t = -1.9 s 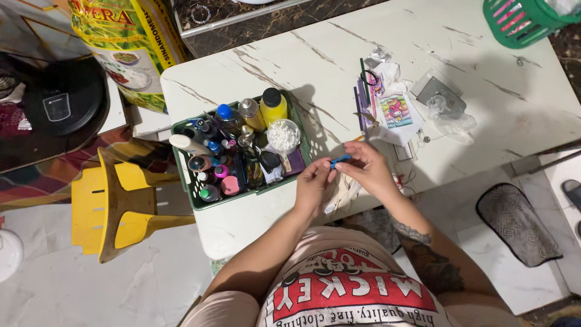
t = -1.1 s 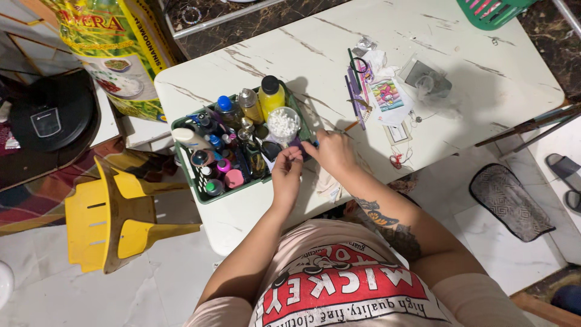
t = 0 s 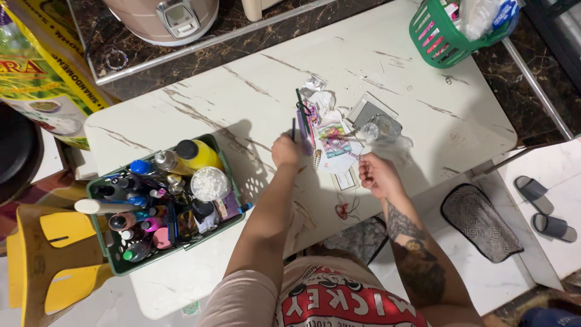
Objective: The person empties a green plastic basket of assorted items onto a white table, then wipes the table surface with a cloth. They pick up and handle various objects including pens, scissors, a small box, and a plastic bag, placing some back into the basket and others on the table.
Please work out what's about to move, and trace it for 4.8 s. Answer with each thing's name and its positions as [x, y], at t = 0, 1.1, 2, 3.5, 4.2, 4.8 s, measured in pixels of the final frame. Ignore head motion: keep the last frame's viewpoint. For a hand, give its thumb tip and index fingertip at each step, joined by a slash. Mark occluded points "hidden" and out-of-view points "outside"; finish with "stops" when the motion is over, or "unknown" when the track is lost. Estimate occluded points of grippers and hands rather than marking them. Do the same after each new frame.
bunch of pens and pencils: [299, 125] [276, 179] [278, 173] [297, 170] [272, 195] [270, 202]
rainbow cartoon card: [334, 140] [334, 140] [334, 140] [318, 161] [296, 187] [295, 200]
beaded hair clip: [317, 160] [317, 160] [317, 160] hidden hidden [318, 187]
left hand: [297, 138]/[290, 139] [279, 171]/[283, 174] [274, 161]/[280, 166] [311, 163]/[308, 161] [289, 185]/[291, 184] [293, 200]/[295, 198]
right hand: [363, 158]/[362, 165] [314, 139]/[324, 140] [309, 128]/[311, 130] [318, 179]/[328, 147] [307, 174]/[306, 161] [332, 179]/[333, 183]

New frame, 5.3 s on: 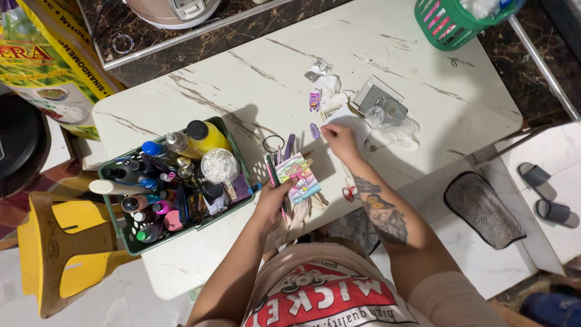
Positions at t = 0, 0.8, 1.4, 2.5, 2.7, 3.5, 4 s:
bunch of pens and pencils: [274, 178] [291, 179] [296, 185] [299, 182] [298, 181] [278, 184] [269, 202]
purple nail file: [289, 146] [289, 146] [289, 146] [289, 146] [289, 146] [289, 146] [295, 159]
rainbow cartoon card: [298, 179] [314, 183] [318, 187] [321, 186] [318, 186] [299, 185] [291, 201]
beaded hair clip: [300, 167] [309, 174] [318, 179] [321, 176] [318, 175] [297, 174] [288, 190]
purple hair clip: [315, 132] hidden hidden [332, 189] [327, 188] [308, 178] [299, 195]
small purple cartoon packet: [315, 102] [315, 102] [315, 102] [315, 102] [315, 102] [310, 107] [328, 124]
left hand: [295, 181]/[294, 174] [310, 182]/[311, 185] [314, 188]/[317, 193] [322, 194]/[322, 186] [320, 192]/[318, 188] [297, 185]/[296, 179] [288, 201]/[288, 199]
right hand: [321, 129]/[322, 127] [321, 182]/[319, 176] [325, 185]/[326, 179] [340, 186]/[343, 170] [338, 185]/[337, 174] [312, 104]/[310, 100] [308, 163]/[292, 157]

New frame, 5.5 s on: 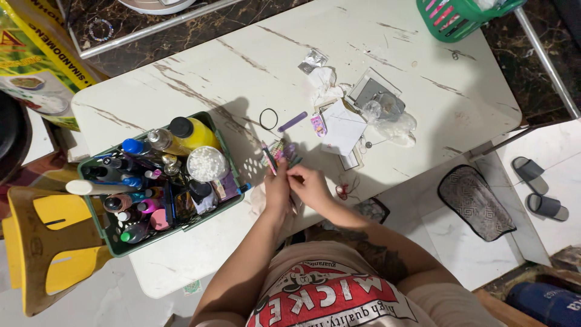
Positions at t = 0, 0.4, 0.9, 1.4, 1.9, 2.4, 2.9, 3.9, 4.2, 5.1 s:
bunch of pens and pencils: [273, 165] [268, 176] [259, 164] [259, 161] [271, 146] [289, 155] [287, 156] [293, 154] [292, 154] [280, 159]
rainbow cartoon card: [285, 154] [287, 161] [285, 158] [291, 156] [308, 128] [346, 139] [346, 139] [346, 139] hidden hidden
orange pencil: hidden hidden hidden hidden [276, 142] [290, 151] [290, 155] hidden hidden hidden
white paper sheet: [342, 128] [342, 130] [354, 127] [314, 156] [331, 173] stops
clear plastic bag: [390, 123] [390, 123] [390, 123] [390, 123] [417, 103] [359, 160] stops
flat gray lid: [379, 100] [379, 100] [379, 100] [379, 100] [379, 100] [389, 104] [383, 112] [315, 168] stops
shallow white box: [371, 88] [371, 88] [371, 88] [371, 88] [371, 88] [371, 88] [371, 88] [373, 103] [324, 141] [324, 141]
left hand: [282, 160]/[285, 164] [268, 162]/[272, 173] [277, 165]/[264, 164] [280, 164]/[266, 155] [287, 139]/[280, 133] [302, 150]/[298, 146] [299, 152]/[294, 149] [304, 151]/[303, 152] [304, 149]/[302, 150] [283, 144]/[285, 150]
right hand: [289, 175]/[290, 175] [351, 134]/[358, 133] [371, 121]/[373, 119] [318, 149]/[327, 136] [423, 117]/[426, 117] [365, 123]/[374, 108] [388, 114]/[399, 108] [364, 133]/[366, 127] [345, 157]/[347, 149] [366, 128]/[367, 124]

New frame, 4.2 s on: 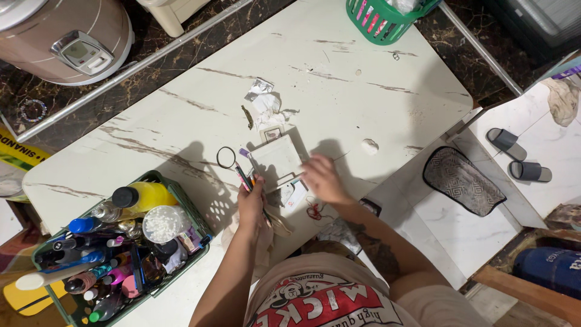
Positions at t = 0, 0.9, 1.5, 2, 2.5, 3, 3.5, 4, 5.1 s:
bunch of pens and pencils: [250, 185] [240, 193] [236, 188] [235, 186] [234, 220] [138, 309] [141, 301] [114, 288] [131, 289]
silver foil packet: [260, 89] [260, 89] [258, 94] [254, 110] [263, 215] [220, 204] [208, 164] hidden hidden
left hand: [260, 178]/[259, 178] [239, 177]/[243, 183] [236, 175]/[239, 178] [236, 171]/[241, 170] [251, 229]/[249, 227] [121, 292]/[132, 302] [127, 289]/[137, 299] [81, 285]/[102, 287] [227, 233]/[226, 225]
right hand: [302, 177]/[302, 169] [316, 145]/[316, 141] [261, 93]/[269, 98] [262, 114]/[265, 115] [255, 220]/[254, 202] [209, 224]/[213, 216] [196, 180]/[200, 175] [165, 258]/[156, 254] [284, 239]/[286, 235]

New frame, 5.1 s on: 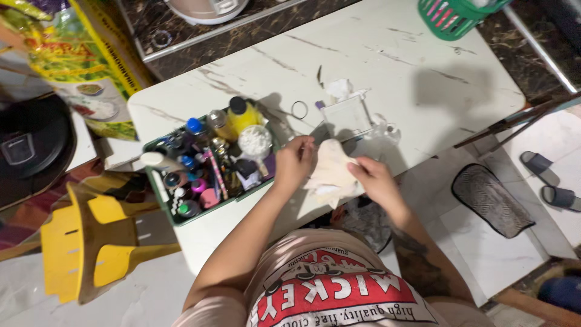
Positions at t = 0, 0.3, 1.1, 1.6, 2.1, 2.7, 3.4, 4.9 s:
shallow white box: [347, 118] [342, 123] [352, 115] [361, 125] [356, 124] [348, 133] [337, 132] [352, 123]
cream cloth: [332, 172] [415, 202] [340, 169] [342, 167] [338, 153] [343, 149] [357, 157] [346, 163]
left hand: [308, 146]/[308, 140] [328, 133]/[314, 126] [327, 123]/[359, 133] [333, 121]/[360, 120] [332, 125]/[357, 115] [338, 134]/[352, 116] [331, 113]/[357, 113] [340, 109]/[365, 114]
right hand: [351, 169]/[351, 169] [447, 172]/[435, 168] [347, 163]/[341, 141] [356, 151]/[349, 136] [345, 152]/[341, 142] [357, 147]/[355, 139] [389, 140]/[388, 126] [361, 149]/[352, 141]

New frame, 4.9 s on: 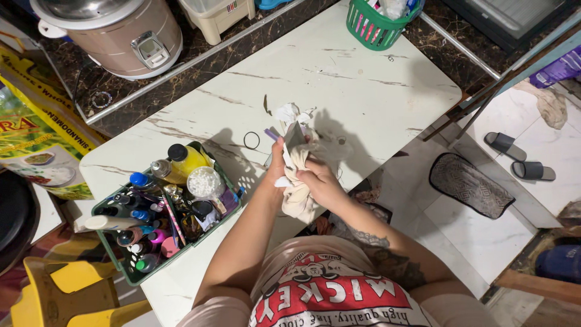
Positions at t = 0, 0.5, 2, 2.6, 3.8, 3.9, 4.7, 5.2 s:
shallow white box: [294, 144] [297, 150] [282, 155] [288, 153] [299, 152] [297, 154] [311, 150] [300, 160]
cream cloth: [299, 182] [305, 187] [294, 196] [305, 192] [295, 207] [300, 197] [335, 174] [321, 188]
left hand: [278, 134]/[306, 133] [268, 143]/[311, 140] [261, 154]/[287, 118] [273, 164]/[295, 115] [292, 162]/[304, 120] [286, 157]/[299, 117] [295, 154]/[306, 157] [288, 165]/[293, 152]
right hand: [299, 169]/[290, 163] [305, 173]/[295, 168] [317, 166]/[309, 158] [320, 173]/[316, 170] [298, 186]/[294, 185] [301, 194]/[296, 188] [354, 134]/[345, 140] [322, 124]/[319, 127]

